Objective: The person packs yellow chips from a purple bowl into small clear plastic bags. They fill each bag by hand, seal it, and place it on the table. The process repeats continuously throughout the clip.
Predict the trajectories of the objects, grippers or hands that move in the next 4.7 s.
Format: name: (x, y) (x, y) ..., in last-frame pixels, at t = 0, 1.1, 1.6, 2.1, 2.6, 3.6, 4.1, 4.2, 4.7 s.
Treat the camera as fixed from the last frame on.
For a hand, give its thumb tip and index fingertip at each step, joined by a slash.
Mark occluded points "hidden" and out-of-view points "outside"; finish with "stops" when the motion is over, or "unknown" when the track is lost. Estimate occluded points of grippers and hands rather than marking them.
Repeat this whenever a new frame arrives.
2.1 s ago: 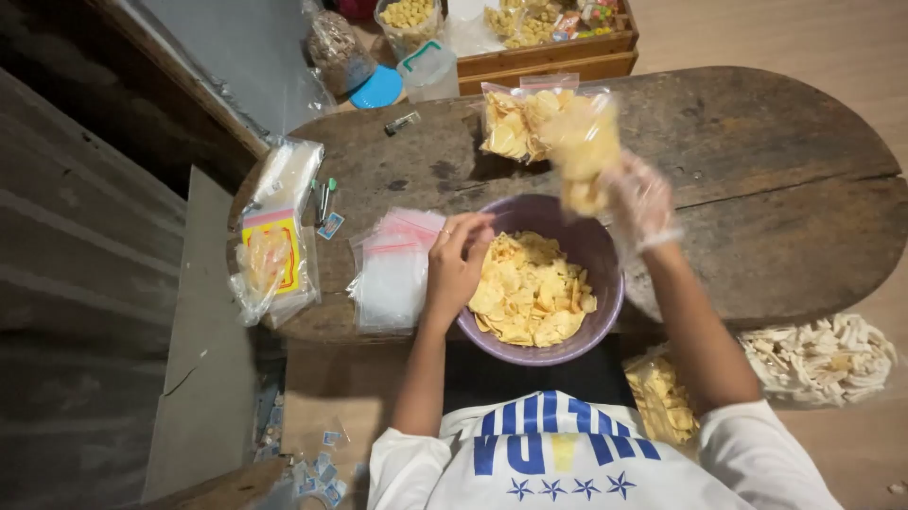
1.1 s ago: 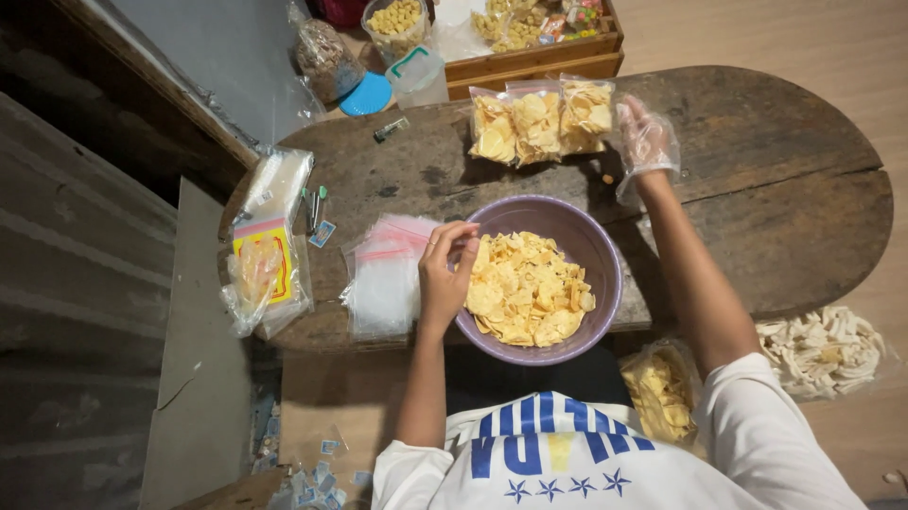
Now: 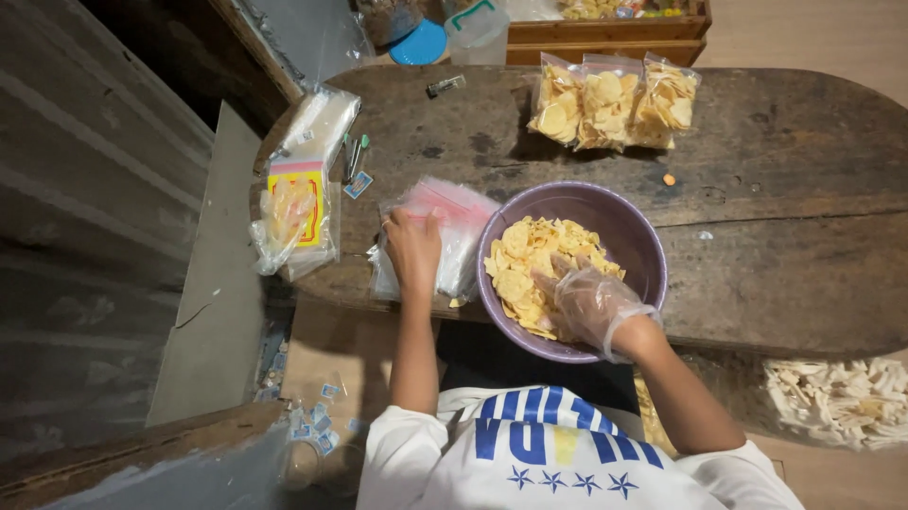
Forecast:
small clear zip bag: (426, 238) (423, 233) (430, 239) (406, 239) (471, 241) (523, 226) stops
left hand: (433, 217)/(407, 217) (407, 232)/(397, 232) (439, 226)/(435, 222) (442, 232)/(391, 227) (486, 249)/(478, 238) (562, 250)/(557, 242) (553, 251)/(555, 250) (553, 251)/(555, 250) (543, 247)/(548, 244)
right hand: (546, 323)/(528, 272) (550, 318)/(537, 269) (547, 318)/(535, 271) (545, 319)/(534, 271) (565, 266)/(561, 256) (560, 258)/(564, 248) (554, 263)/(569, 256) (555, 264)/(567, 253) (560, 256)/(565, 245)

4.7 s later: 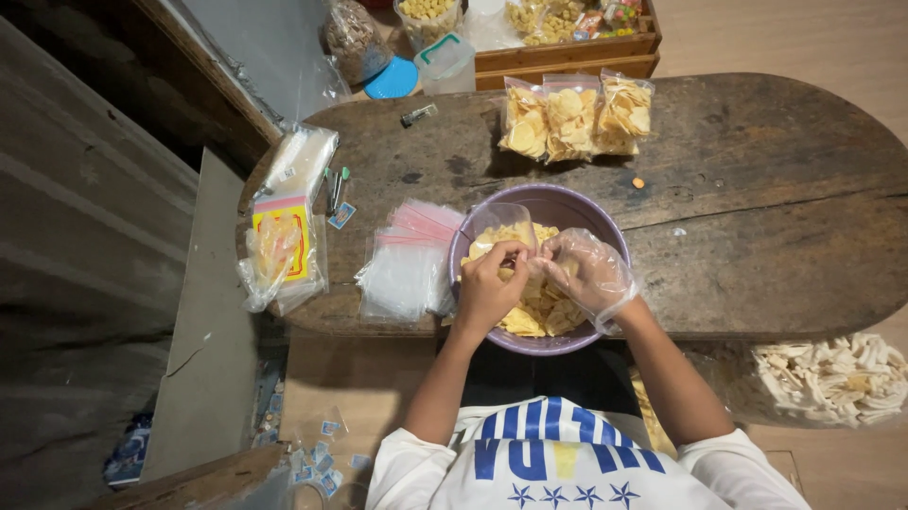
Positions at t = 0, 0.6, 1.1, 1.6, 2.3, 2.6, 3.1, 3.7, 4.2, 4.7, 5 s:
small clear zip bag: (502, 232) (498, 239) (498, 241) (517, 246) (504, 242) (511, 247) (532, 270) (458, 258) (470, 262) stops
left hand: (521, 257)/(526, 253) (523, 256)/(528, 252) (529, 257)/(535, 250) (526, 260)/(531, 256) (539, 270)/(540, 263) (555, 286)/(563, 276) (529, 271)/(548, 232) (492, 256)/(455, 225) (495, 267)/(466, 240) stops
right hand: (540, 264)/(543, 253) (535, 264)/(535, 245) (532, 263)/(535, 243) (546, 248)/(548, 239) (536, 265)/(531, 242) (539, 274)/(531, 238) (545, 285)/(543, 277) (528, 266)/(517, 248) (511, 305)/(522, 290) (520, 302)/(533, 293) (552, 275)/(522, 243)

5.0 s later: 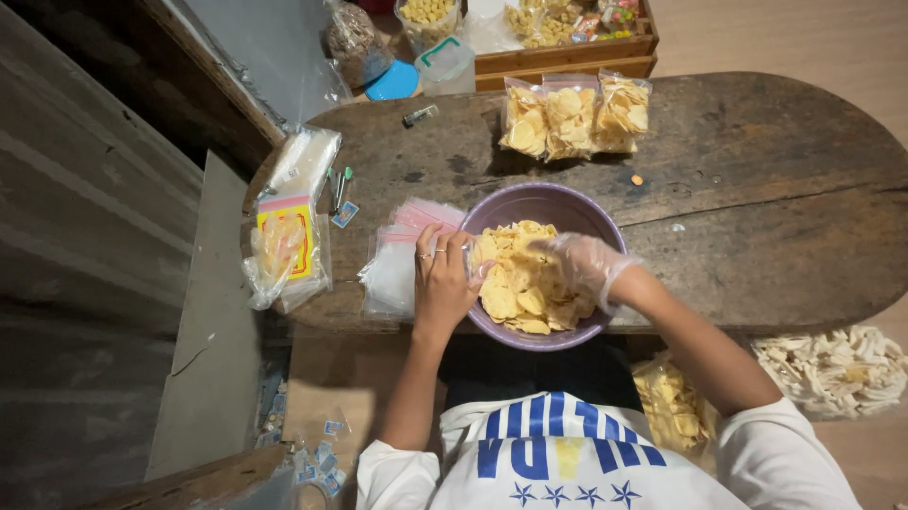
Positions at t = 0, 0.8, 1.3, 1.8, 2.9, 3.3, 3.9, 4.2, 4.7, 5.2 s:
small clear zip bag: (471, 259) (479, 264) (482, 257) (518, 254) (530, 250) (534, 249) (535, 260) (527, 254) (536, 274) (459, 248)
left hand: (495, 263)/(470, 240) (507, 265)/(479, 242) (511, 265)/(480, 238) (543, 273)/(515, 235) (539, 263)/(521, 224) (555, 262)/(522, 225) (553, 270)/(551, 233) (536, 268)/(529, 228) (565, 290)/(560, 251) (495, 239)/(461, 219)
right hand: (554, 271)/(525, 241) (543, 310)/(558, 280) (559, 275)/(561, 251) (569, 247)/(574, 216) (550, 234)/(566, 211) (533, 245)/(538, 236) (555, 240)/(556, 243) (576, 240)/(573, 243) (545, 240)/(539, 243) (562, 265)/(571, 255)

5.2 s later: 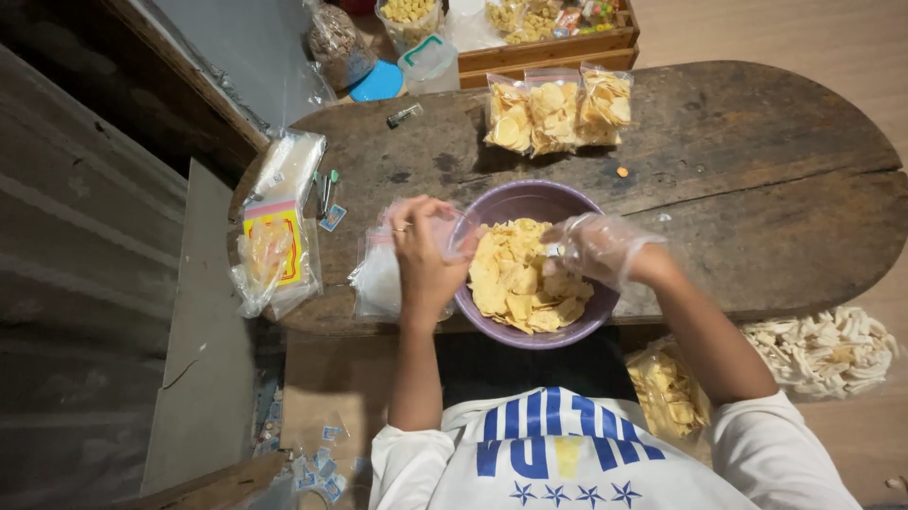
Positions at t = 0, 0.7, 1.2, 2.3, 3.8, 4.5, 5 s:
small clear zip bag: (448, 244) (462, 251) (464, 249) (464, 254) (511, 247) (522, 247) (526, 255)
left hand: (484, 233)/(449, 214) (501, 249)/(488, 224) (498, 260)/(485, 218) (497, 263)/(486, 227) (556, 256)/(525, 219) (549, 258)/(528, 216) (547, 268)/(545, 228)
right hand: (552, 256)/(560, 246) (537, 301)/(532, 256) (535, 286)/(533, 265) (540, 300)/(532, 275) (561, 235)/(552, 214) (550, 250)/(549, 241) (552, 268)/(542, 245)

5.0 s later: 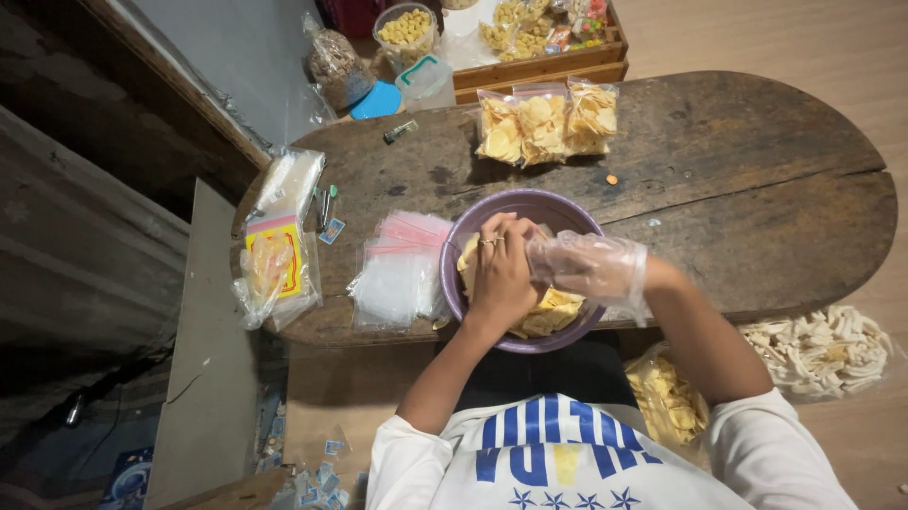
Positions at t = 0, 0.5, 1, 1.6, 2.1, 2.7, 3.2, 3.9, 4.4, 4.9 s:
small clear zip bag: (516, 259) (511, 258) (510, 258) (447, 263) (443, 278) (447, 272) (455, 273) (495, 262) (520, 254) (527, 254)
left hand: (537, 271)/(532, 231) (528, 269)/(521, 231) (530, 271)/(523, 226) (464, 275)/(447, 237) (480, 283)/(468, 245) (480, 285)/(463, 244) (499, 283)/(489, 246) (534, 278)/(518, 235) (564, 270)/(535, 224) (565, 271)/(526, 230)
right hand: (542, 271)/(533, 250) (630, 317)/(533, 261) (566, 279)/(552, 272) (542, 331)/(550, 304) (545, 304)/(552, 298) (544, 309)/(557, 297) (567, 281)/(574, 268) (541, 276)/(550, 266) (551, 249)/(539, 226) (552, 236)/(545, 223)

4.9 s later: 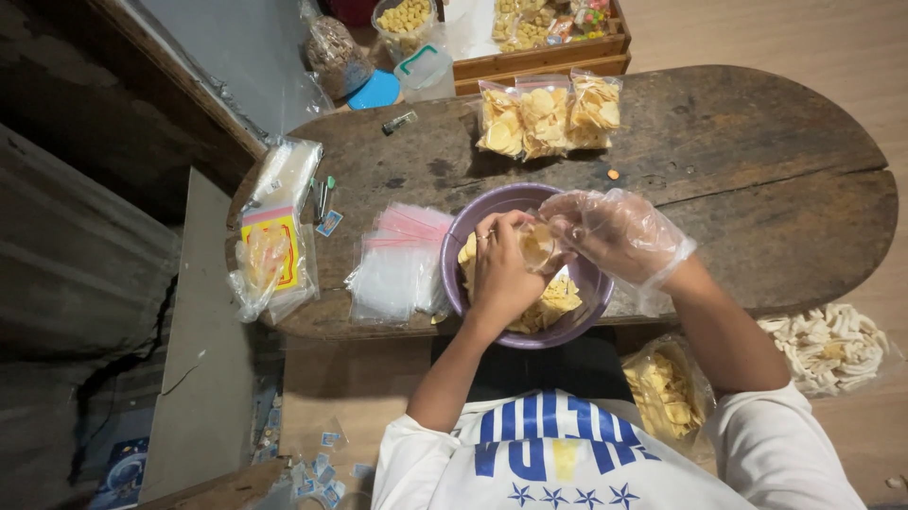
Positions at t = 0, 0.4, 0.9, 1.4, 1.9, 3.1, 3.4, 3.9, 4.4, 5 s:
small clear zip bag: (529, 248) (474, 248) (454, 270) (452, 271) (455, 271) (535, 249) (529, 248) (519, 251) (435, 249) (465, 250)
left hand: (567, 265)/(528, 223) (507, 240)/(477, 209) (493, 279)/(477, 248) (495, 278)/(478, 245) (496, 281)/(480, 247) (565, 278)/(530, 232) (552, 273)/(522, 230) (541, 260)/(517, 220) (449, 241)/(423, 197) (486, 258)/(459, 216)
right hand: (556, 230)/(549, 217) (559, 257)/(552, 245) (535, 329)/(546, 296) (547, 294)/(551, 288) (561, 288)/(568, 282) (538, 226)/(540, 204) (544, 241)/(540, 220) (551, 257)/(513, 250) (557, 317)/(566, 285) (542, 295)/(551, 292)

